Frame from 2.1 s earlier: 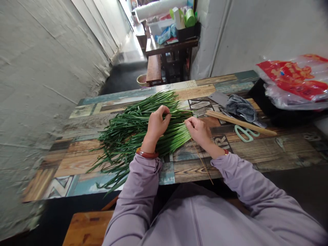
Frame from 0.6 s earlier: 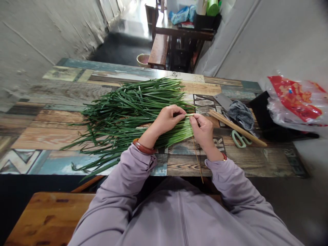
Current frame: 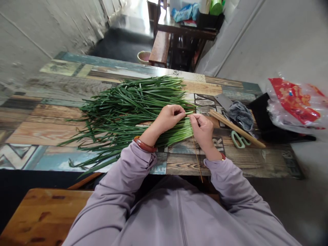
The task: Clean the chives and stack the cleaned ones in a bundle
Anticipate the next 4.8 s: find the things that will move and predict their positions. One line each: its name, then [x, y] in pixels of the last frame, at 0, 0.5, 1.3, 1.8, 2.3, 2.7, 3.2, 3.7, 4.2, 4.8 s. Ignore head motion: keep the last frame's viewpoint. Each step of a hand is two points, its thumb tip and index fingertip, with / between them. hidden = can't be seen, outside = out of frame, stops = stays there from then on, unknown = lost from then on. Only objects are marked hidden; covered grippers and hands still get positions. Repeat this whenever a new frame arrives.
thick aligned bunch of chives: [167, 137] [167, 138] [167, 138] [166, 138] [166, 139] [166, 138] [167, 138] [164, 133] [161, 119] [158, 118]
single bamboo skewer: [197, 154] [198, 154] [198, 154] [198, 154] [198, 155] [198, 155] [199, 154] [199, 152] [207, 132] hidden
left hand: [185, 115]/[185, 119] [185, 115]/[185, 118] [186, 116]/[184, 119] [186, 115]/[184, 120] [186, 118]/[184, 121] [184, 117]/[185, 120] [188, 118]/[186, 124] [188, 114]/[184, 118] [185, 95]/[178, 99] unknown
right hand: [191, 117]/[188, 119] [191, 117]/[188, 119] [191, 117]/[187, 120] [191, 117]/[187, 119] [190, 118]/[188, 120] [191, 116]/[190, 112] [192, 115]/[189, 116] [206, 110]/[195, 109] [188, 111]/[189, 122] unknown

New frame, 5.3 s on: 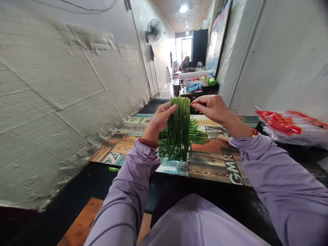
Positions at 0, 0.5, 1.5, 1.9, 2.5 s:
thick aligned bunch of chives: [179, 128] [186, 129] [193, 130] [194, 130] [194, 125]
single bamboo skewer: [197, 105] [202, 108] [204, 111] [204, 108] [209, 103]
left hand: [180, 106]/[183, 107] [182, 109]/[187, 112] [182, 110]/[182, 112] [186, 112]/[188, 111] [190, 125]/[192, 120]
right hand: [192, 105]/[191, 110] [194, 106]/[194, 113] [198, 109]/[200, 115] [199, 108]/[199, 113] [198, 101]/[196, 105]

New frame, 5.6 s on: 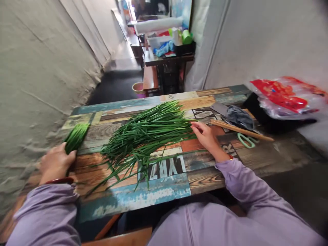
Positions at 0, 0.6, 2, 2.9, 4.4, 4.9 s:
thick aligned bunch of chives: [70, 143] [61, 172] stops
bundle of bamboo skewers: [241, 131] [241, 131] [225, 134] [223, 136] [239, 133] [239, 132]
single bamboo skewer: hidden hidden hidden hidden [190, 131] [200, 137]
left hand: [79, 147]/[71, 144] [190, 135]/[188, 125] [195, 131]/[193, 133] [196, 131]/[193, 135] [181, 128]/[181, 132] [187, 132]/[189, 132]
right hand: [193, 127]/[190, 124] [206, 124]/[202, 119] [203, 131]/[205, 128] [203, 133]/[205, 130] [225, 115]/[219, 114] [202, 138]/[195, 135]

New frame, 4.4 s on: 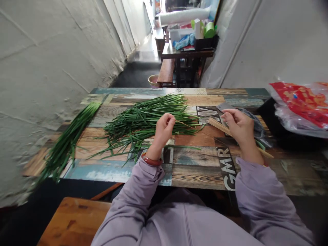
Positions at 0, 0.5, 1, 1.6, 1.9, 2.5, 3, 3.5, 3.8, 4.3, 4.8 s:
single bamboo skewer: [183, 124] [193, 132] [209, 146] [211, 153] [214, 156] [211, 157] stops
small bunch of a few chive stalks: hidden hidden [177, 125] [190, 123] [192, 125] stops
left hand: [175, 119]/[174, 123] [182, 125]/[184, 125] [175, 123]/[177, 122] [191, 125]/[191, 122] [196, 125]/[194, 127] [194, 127]/[194, 129] stops
right hand: [225, 115]/[221, 113] [195, 134]/[190, 130] [201, 128]/[197, 125] [199, 130]/[192, 124] [197, 132]/[191, 129] [196, 131]/[192, 130] [196, 132]/[191, 129] [196, 132]/[191, 129] [196, 132]/[191, 130] [195, 130]/[193, 134] [194, 129]/[193, 132]

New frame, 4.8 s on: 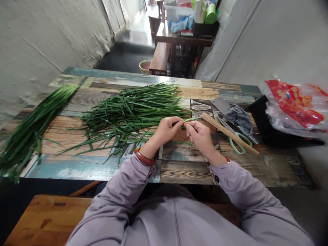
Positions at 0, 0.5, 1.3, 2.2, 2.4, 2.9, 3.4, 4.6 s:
single bamboo skewer: [201, 154] [202, 155] [204, 162] stops
small bunch of a few chive stalks: [183, 122] [184, 123] [179, 132] [180, 129] [183, 128] [185, 127] stops
left hand: [183, 123]/[185, 126] [184, 124]/[183, 129] [174, 116]/[177, 117] [173, 117]/[178, 115] [179, 119]/[183, 118] [186, 124]/[187, 127] [188, 124]/[189, 126] [188, 127]/[188, 129]
right hand: [186, 125]/[184, 128] [186, 126]/[185, 131] [188, 133]/[189, 129] [188, 130]/[187, 128] [189, 128]/[188, 127] [191, 128]/[187, 126] [191, 128]/[187, 126] [191, 129]/[191, 119]

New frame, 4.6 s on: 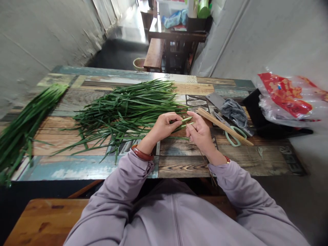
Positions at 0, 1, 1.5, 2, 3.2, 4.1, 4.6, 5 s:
single bamboo skewer: [202, 154] [201, 157] [201, 157] [200, 157] [202, 158] [199, 155] [198, 152] [193, 149]
small bunch of a few chive stalks: [182, 123] [184, 125] [182, 123] [180, 126] [175, 127] [173, 128] [173, 125] [169, 122]
left hand: [183, 122]/[184, 125] [188, 127]/[189, 130] [185, 123]/[184, 128] [180, 119]/[182, 122] [165, 112]/[166, 114] [164, 113]/[166, 115] [165, 108]/[167, 110] [166, 110]/[170, 108]

